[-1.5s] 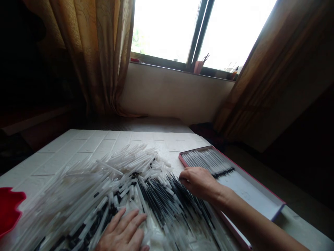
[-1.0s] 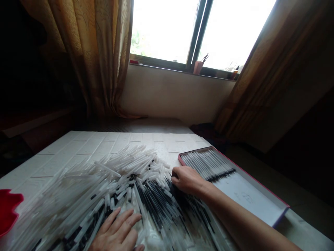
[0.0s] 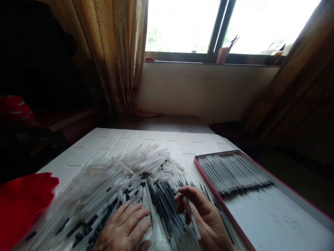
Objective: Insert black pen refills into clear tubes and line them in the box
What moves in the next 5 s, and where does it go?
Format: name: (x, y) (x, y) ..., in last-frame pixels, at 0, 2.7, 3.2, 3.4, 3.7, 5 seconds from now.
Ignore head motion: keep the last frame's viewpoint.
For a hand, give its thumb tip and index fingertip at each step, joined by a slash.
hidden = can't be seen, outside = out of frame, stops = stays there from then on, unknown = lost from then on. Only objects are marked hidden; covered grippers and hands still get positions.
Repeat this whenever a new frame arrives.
clear pen tube: hidden hidden (90, 214) (93, 219) (104, 218) (121, 225)
black pen refill: (190, 213) hidden (89, 218) (92, 223) (103, 221) hidden
right hand: (185, 198)/(178, 192) (170, 228)/(162, 232) (173, 222)/(164, 223) (173, 224)/(162, 222) (153, 195)/(147, 196) (141, 183)/(143, 180)

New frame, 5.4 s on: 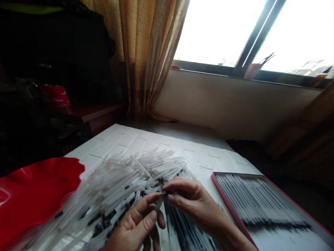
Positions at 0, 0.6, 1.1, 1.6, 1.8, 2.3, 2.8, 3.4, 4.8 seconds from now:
clear pen tube: (150, 224) (151, 228) (152, 229) (154, 230) (155, 233) (155, 232) (155, 230) (156, 233) hidden
small black end plug: (165, 194) (165, 199) (165, 202) hidden hidden hidden hidden hidden (176, 221)
left hand: (157, 212)/(163, 197) (157, 213)/(162, 200) (159, 214)/(162, 203) (167, 220)/(169, 222) (169, 225)/(171, 228) (168, 224)/(171, 228) (166, 221)/(169, 224) (169, 223)/(171, 228) unknown
right hand: (165, 199)/(162, 193) (164, 201)/(160, 197) (164, 203)/(158, 202) (169, 209)/(167, 213) (169, 210)/(182, 225) (165, 199)/(185, 221) (172, 209)/(173, 215) (163, 203)/(187, 218) (183, 223)/(175, 218)

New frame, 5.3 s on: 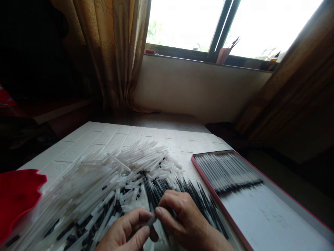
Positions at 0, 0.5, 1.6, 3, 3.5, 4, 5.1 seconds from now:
clear pen tube: hidden hidden (127, 204) (125, 213) (125, 211) (131, 214) (139, 219)
black pen refill: hidden hidden (127, 204) (125, 213) (125, 211) (131, 214) (139, 219)
small black end plug: (155, 208) (155, 206) (107, 184) hidden hidden hidden hidden
right hand: (158, 208)/(166, 220) (160, 205)/(156, 209) (147, 233)/(144, 237) (166, 214)/(167, 225) (168, 205)/(169, 217) (159, 234)/(162, 225) (168, 199)/(163, 201)

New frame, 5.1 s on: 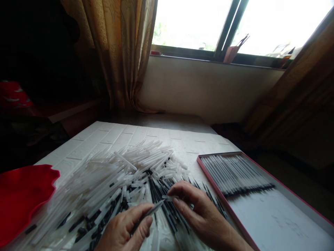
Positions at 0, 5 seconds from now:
right hand: (174, 199)/(168, 200) (229, 168)/(230, 164)

